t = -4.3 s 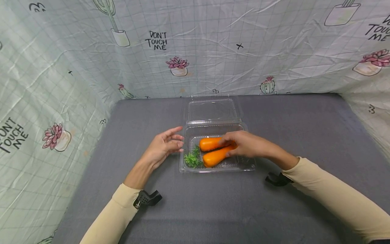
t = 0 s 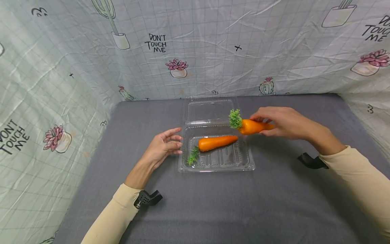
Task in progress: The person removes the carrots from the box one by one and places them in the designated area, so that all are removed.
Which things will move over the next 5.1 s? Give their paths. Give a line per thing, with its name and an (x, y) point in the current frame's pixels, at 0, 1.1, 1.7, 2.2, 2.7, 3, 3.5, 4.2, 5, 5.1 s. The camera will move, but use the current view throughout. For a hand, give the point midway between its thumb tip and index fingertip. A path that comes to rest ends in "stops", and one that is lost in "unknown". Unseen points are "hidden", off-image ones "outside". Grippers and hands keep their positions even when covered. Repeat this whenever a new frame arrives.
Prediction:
orange carrot with short bushy leaves: (255, 127) (278, 119) (280, 123) (283, 126) (288, 125) (287, 127) (281, 125) stops
right hand: (255, 129) (278, 120) (281, 124) (282, 124) (281, 114) (279, 118) (274, 116) (272, 114) (271, 115) (268, 116)

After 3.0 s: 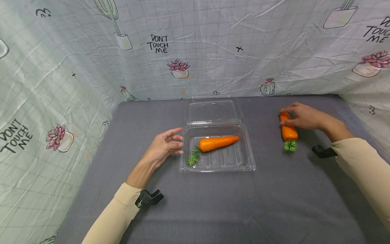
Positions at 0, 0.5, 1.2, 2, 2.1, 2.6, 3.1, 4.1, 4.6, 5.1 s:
orange carrot with short bushy leaves: (288, 127) (282, 126) (279, 124) stops
right hand: (280, 118) (275, 117) (273, 114) (272, 115) (269, 116) (257, 121) (246, 128) (227, 139) (221, 142) (216, 142)

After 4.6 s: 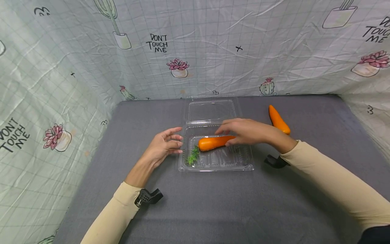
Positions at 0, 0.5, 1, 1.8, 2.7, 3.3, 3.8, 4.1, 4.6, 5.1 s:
orange carrot with long drooping leaves: (216, 142) (216, 142) (215, 144) (214, 146) (214, 148) (217, 141) (219, 133) (222, 131) (236, 128) (248, 126)
right hand: (220, 141) (215, 142) (213, 143) (212, 146) (215, 150) (218, 144) (220, 138) (223, 135) (234, 131) (243, 129)

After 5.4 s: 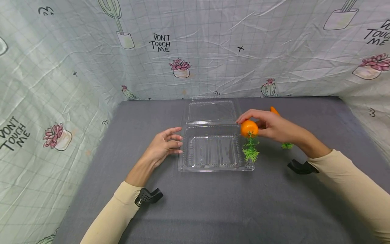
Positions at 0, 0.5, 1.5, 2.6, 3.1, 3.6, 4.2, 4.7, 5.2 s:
orange carrot with long drooping leaves: (249, 127) (243, 129) (244, 125) (250, 120) (264, 115) (276, 111) (293, 111) (303, 113) (306, 111)
right hand: (243, 129) (239, 129) (237, 124) (249, 104) (262, 100) (275, 98) (291, 99) (298, 102) (304, 100)

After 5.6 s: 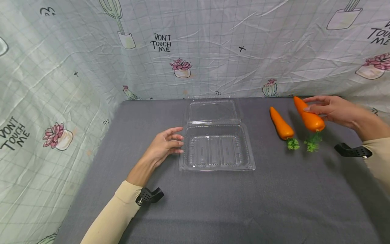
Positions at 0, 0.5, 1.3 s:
orange carrot with long drooping leaves: (309, 116) (304, 120) (302, 124)
right hand: (303, 105) (298, 110) (298, 115)

